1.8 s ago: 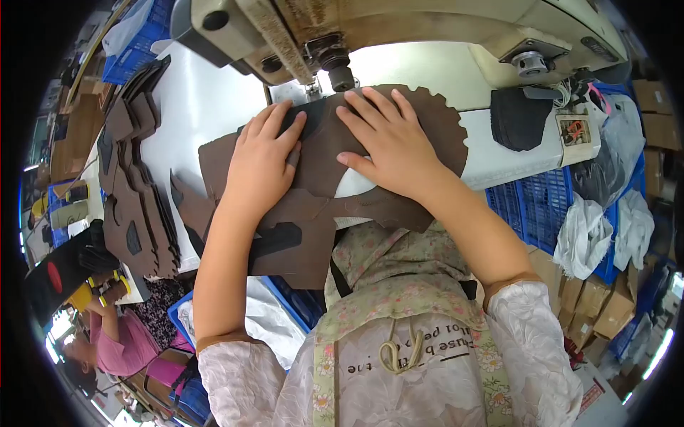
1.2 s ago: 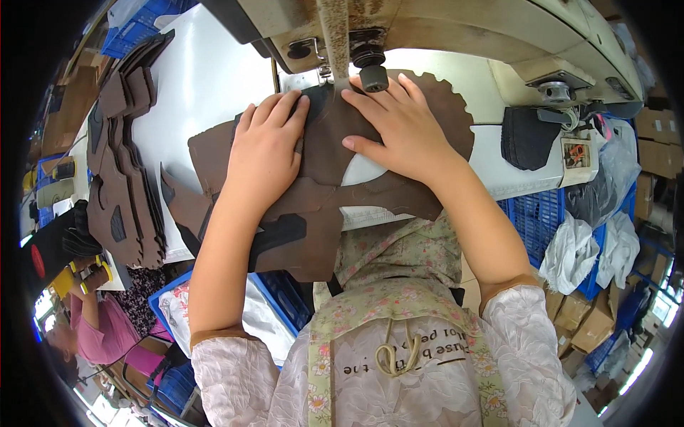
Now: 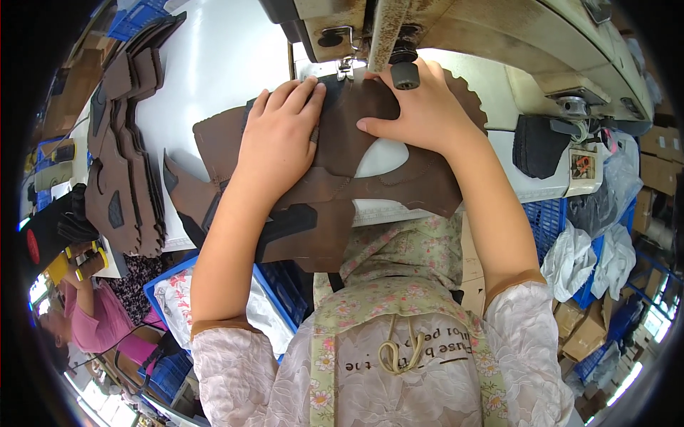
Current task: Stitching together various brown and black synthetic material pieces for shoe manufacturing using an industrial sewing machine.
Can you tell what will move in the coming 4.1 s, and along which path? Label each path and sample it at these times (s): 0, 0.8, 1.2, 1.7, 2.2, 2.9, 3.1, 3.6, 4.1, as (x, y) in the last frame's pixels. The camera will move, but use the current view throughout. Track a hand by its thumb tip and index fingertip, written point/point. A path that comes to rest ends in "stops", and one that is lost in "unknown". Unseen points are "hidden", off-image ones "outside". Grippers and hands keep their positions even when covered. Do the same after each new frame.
brown and black shoe upper: (336, 160) (335, 159) (335, 158) (335, 158) (331, 160) (340, 157) (338, 153) (341, 146) (353, 146)
left hand: (303, 123)/(320, 86) (299, 130)/(339, 91) unknown
right hand: (366, 126)/(377, 80) (363, 122)/(374, 77) (364, 121)/(376, 76) (363, 119)/(370, 77) (354, 142)/(373, 84) (366, 127)/(376, 73) (366, 130)/(376, 83) (370, 113)/(376, 70) (378, 103)/(379, 68)

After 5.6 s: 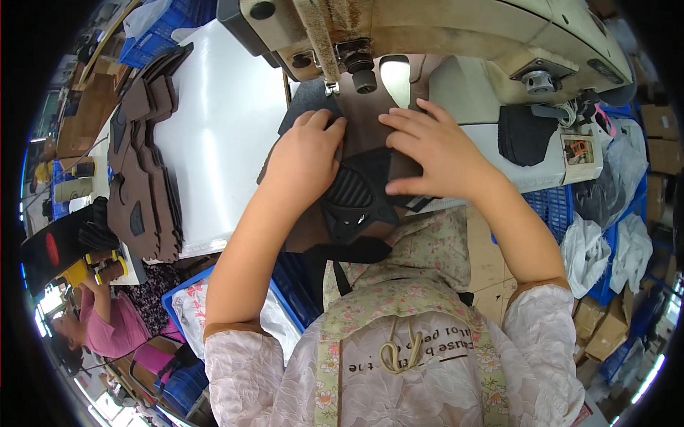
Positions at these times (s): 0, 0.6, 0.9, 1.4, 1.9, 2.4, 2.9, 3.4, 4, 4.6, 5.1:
brown and black shoe upper: (361, 149) (357, 144) (351, 140) (339, 138) (330, 134) (332, 129) (364, 138) (344, 143) (340, 131) (343, 131) (349, 134)
left hand: (333, 144)/(343, 120) (325, 145)/(343, 121) (319, 138)/(332, 125) (304, 138)/(321, 119) (300, 129)/(319, 108) (313, 124)/(314, 112) (358, 141)/(331, 124) (332, 152)/(320, 119) (301, 133)/(327, 116) (305, 125)/(331, 115) (318, 145)/(328, 118)
right hand: (394, 186)/(392, 143) (389, 199)/(383, 144) (376, 195)/(374, 141) (352, 187)/(362, 133) unknown

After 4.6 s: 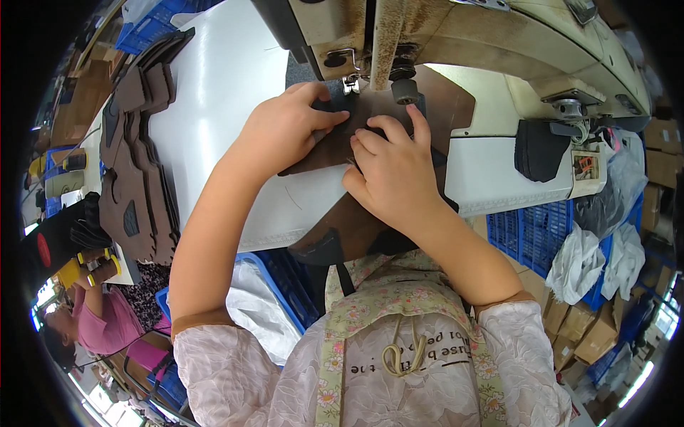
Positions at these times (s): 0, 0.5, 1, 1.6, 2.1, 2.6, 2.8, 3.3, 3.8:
left hand: (317, 124)/(346, 115) (331, 148)/(343, 118) (310, 156)/(336, 132) (306, 154)/(339, 136) (310, 156)/(350, 120) (316, 147)/(346, 121) (315, 143)/(343, 117) (307, 125)/(331, 102) (320, 135)/(334, 109)
right hand: (352, 166)/(363, 152) (356, 160)/(366, 152) (355, 154)/(363, 147) (351, 163)/(366, 148) (350, 171)/(365, 142) (347, 178)/(363, 138) (346, 173)/(362, 133) (336, 152)/(356, 118) (355, 146)/(370, 117)

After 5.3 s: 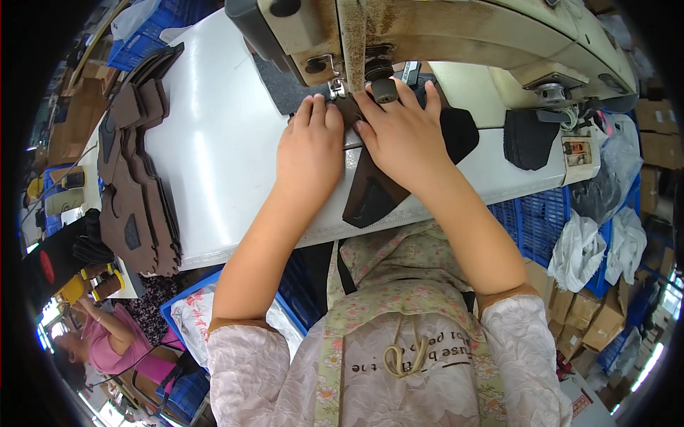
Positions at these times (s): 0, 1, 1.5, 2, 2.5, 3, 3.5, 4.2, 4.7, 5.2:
brown and black shoe upper: (353, 115) (324, 109) (331, 107) (330, 106) (326, 105) (325, 103) (324, 102) (323, 100) (323, 99) (316, 95)
left hand: (327, 132)/(329, 104) (311, 160)/(323, 114) (296, 132)/(323, 104) (311, 144)/(337, 111) (307, 144)/(332, 111) (311, 136)/(330, 105) (312, 138)/(327, 112) (315, 139)/(331, 113) (308, 149)/(325, 125) (312, 138)/(330, 112)
right hand: (363, 124)/(369, 107) (388, 103)/(371, 95) (358, 147)/(351, 126) (358, 144)/(351, 126) (375, 137)/(355, 123) (374, 132)/(355, 118) (378, 133)/(358, 121) (374, 132)/(358, 118) (380, 131)/(365, 120) (373, 121)/(363, 111)

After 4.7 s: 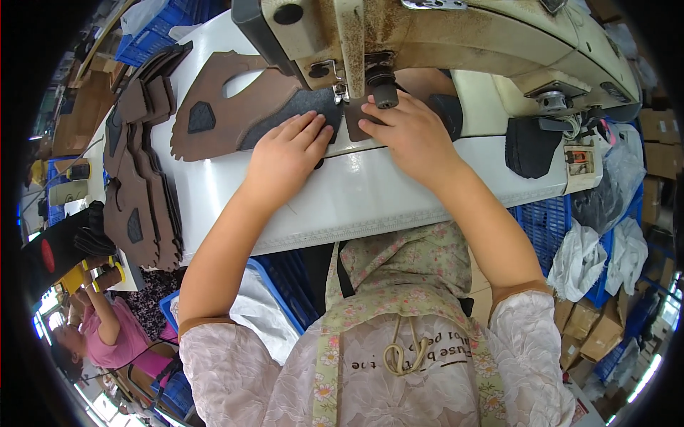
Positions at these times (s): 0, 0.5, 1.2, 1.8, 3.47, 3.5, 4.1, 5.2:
brown and black shoe upper: (326, 102) (320, 98) (317, 99) (316, 98) (294, 85) (294, 85) (290, 82) (286, 85)
left hand: (310, 151)/(327, 128) (315, 141)/(332, 115) (315, 138)/(327, 122) (317, 137)/(330, 119) (320, 116)/(330, 106) (321, 115)/(330, 105) (326, 109)/(326, 105) (318, 112)/(329, 104)
right hand: (381, 135)/(367, 124) (375, 125)/(366, 115) (364, 124)/(360, 118) (362, 121)/(363, 117) (368, 112)/(364, 109) (368, 111)/(364, 109) (367, 108)/(363, 106) (355, 106)/(354, 96)

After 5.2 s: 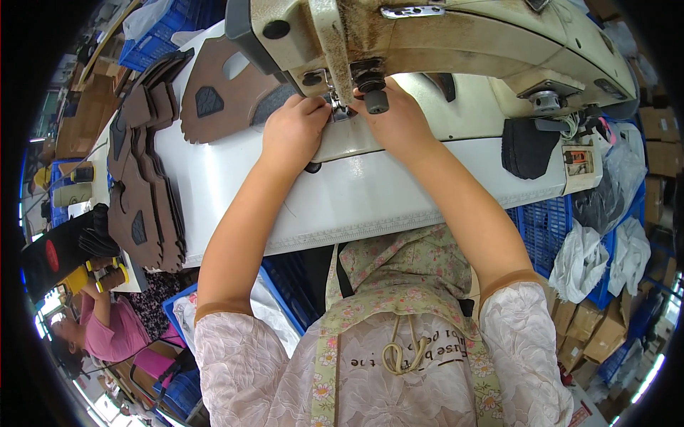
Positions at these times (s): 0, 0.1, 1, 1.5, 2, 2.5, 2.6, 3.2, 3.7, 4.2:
brown and black shoe upper: (286, 91) (287, 90) (285, 88) (282, 88) (256, 97) (244, 91) (245, 90) (245, 89) (235, 105) (237, 100)
left hand: (318, 117)/(329, 108) (318, 118)/(329, 109) (324, 115)/(326, 111) (324, 115)/(327, 109) (306, 122)/(317, 112) (310, 114)/(320, 103) (313, 113)/(323, 102) (307, 114)/(319, 99) (292, 111)/(301, 93) (301, 111)/(306, 100)
right hand: (354, 111)/(352, 100) (365, 111)/(360, 110) (365, 111)/(358, 108) (354, 109)/(353, 101) (517, 125)/(518, 111) (623, 107)/(618, 104) (613, 114)/(606, 110) (623, 98)/(617, 101) (583, 150)/(580, 144) (581, 153)/(584, 151)

